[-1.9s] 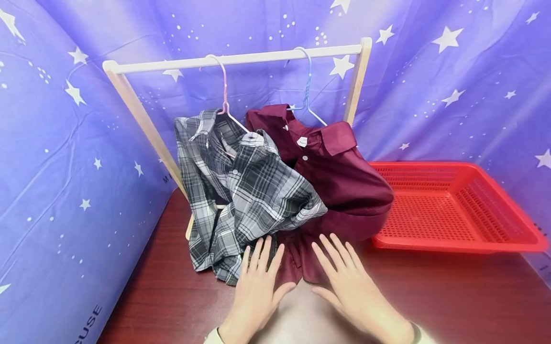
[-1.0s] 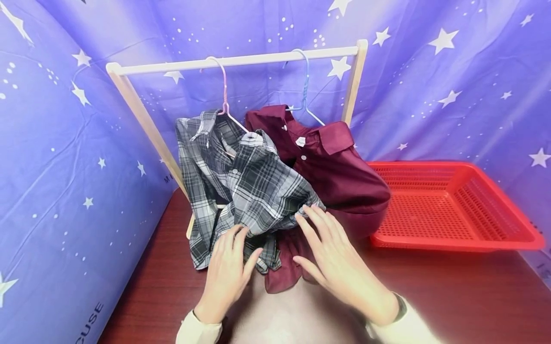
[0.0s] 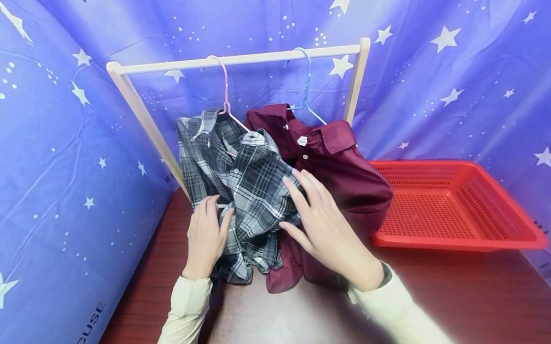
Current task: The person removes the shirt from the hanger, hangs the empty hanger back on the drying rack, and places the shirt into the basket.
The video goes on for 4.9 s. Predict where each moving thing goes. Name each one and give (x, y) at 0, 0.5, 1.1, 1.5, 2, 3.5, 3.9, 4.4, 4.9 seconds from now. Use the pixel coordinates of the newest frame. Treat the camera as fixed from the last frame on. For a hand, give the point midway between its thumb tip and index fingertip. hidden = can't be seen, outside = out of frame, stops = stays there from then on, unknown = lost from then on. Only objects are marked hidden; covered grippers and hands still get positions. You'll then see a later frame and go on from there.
gray plaid shirt: (241, 195) (241, 195) (241, 195) (241, 195) (239, 195) (241, 190) (245, 188) (248, 197) (251, 210)
pink wire hanger: (226, 112) (226, 112) (226, 112) (226, 112) (227, 112) (232, 104) (238, 99) (247, 116) (252, 143)
left hand: (231, 203) (217, 189) (191, 176) (176, 172) (179, 168) stops
right hand: (290, 201) (287, 187) (287, 174) (291, 169) (287, 171) (294, 163) (302, 164) (312, 178) (320, 196)

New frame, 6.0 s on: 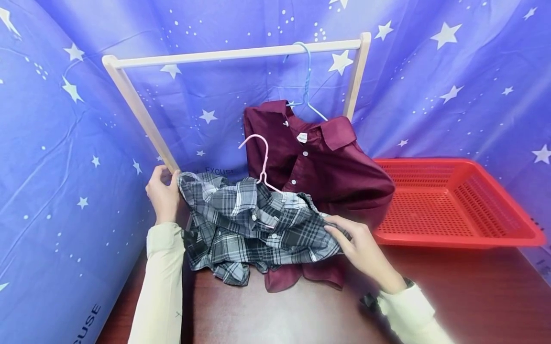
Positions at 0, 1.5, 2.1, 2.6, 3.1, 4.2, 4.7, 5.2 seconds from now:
pink wire hanger: (263, 183) (252, 197) (256, 199) (259, 202) (257, 202) (247, 201) (242, 202) (237, 200)
left hand: (179, 168) (249, 201) (252, 202) (254, 205) (250, 207) (248, 204) (241, 205) (236, 203)
right hand: (331, 224) (324, 229) (301, 210) (291, 222) (295, 221) (309, 219) (325, 221) (334, 224)

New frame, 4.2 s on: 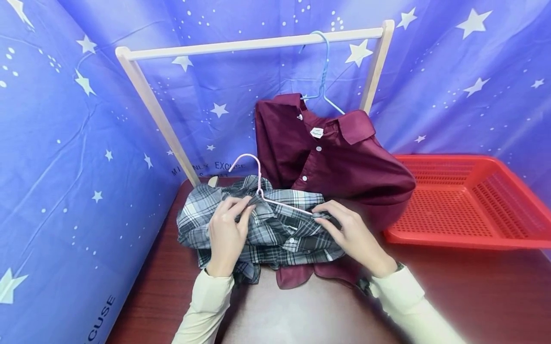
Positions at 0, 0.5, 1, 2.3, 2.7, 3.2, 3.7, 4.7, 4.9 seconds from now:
pink wire hanger: (259, 198) (253, 198) (249, 196) (237, 191) (237, 191) (241, 193) (244, 195) (250, 197) (254, 195)
left hand: (259, 201) (253, 202) (248, 199) (237, 195) (238, 196) (242, 197) (244, 198) stops
right hand: (322, 217) (339, 219) (349, 223) (345, 238) (343, 233) (327, 208) (308, 204) (311, 215) (315, 213)

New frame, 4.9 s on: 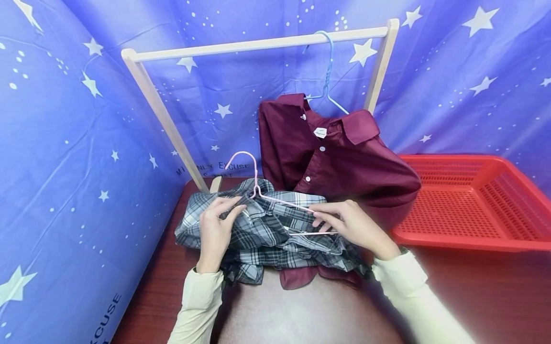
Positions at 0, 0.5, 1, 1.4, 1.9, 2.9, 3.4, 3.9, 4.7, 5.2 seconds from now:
pink wire hanger: (257, 195) (268, 191) (276, 191) (281, 192) (284, 193) (303, 192) (312, 187) (317, 182) (319, 180) (322, 179)
left hand: (250, 201) (246, 204) (247, 207) (244, 211) (243, 213) (233, 212) (230, 212) (233, 216) (213, 194) (189, 167)
right hand: (319, 214) (332, 213) (342, 213) (348, 215) (354, 215) (376, 217) (383, 215) (388, 212) stops

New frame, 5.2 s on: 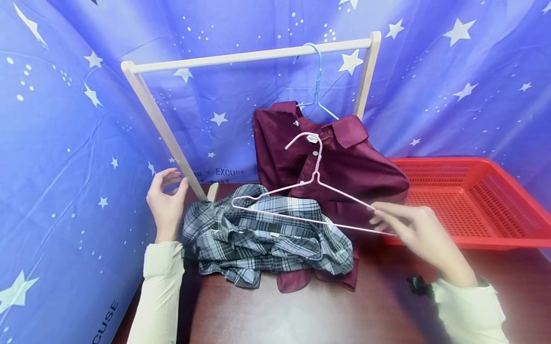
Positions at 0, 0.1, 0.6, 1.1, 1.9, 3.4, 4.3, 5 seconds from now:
pink wire hanger: (316, 183) (316, 183) (312, 183) (305, 178) (283, 137) (253, 108) (250, 108) (245, 109)
left hand: (186, 174) (183, 171) (187, 164) stops
right hand: (382, 213) (382, 213) (379, 214) (371, 210) (349, 175) (311, 138) (311, 142) (273, 201)

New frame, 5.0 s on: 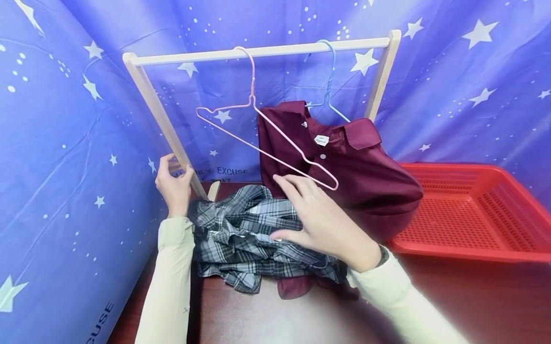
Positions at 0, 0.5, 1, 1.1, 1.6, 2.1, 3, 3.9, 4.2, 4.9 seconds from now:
gray plaid shirt: (269, 241) (269, 241) (269, 241) (269, 241) (266, 240) (265, 243) (264, 250) (268, 239) (273, 241) (291, 244)
right hand: (279, 206) (266, 225) (252, 229) (251, 230) (249, 238) (251, 247) (251, 246) (255, 227) (262, 226) (287, 230)

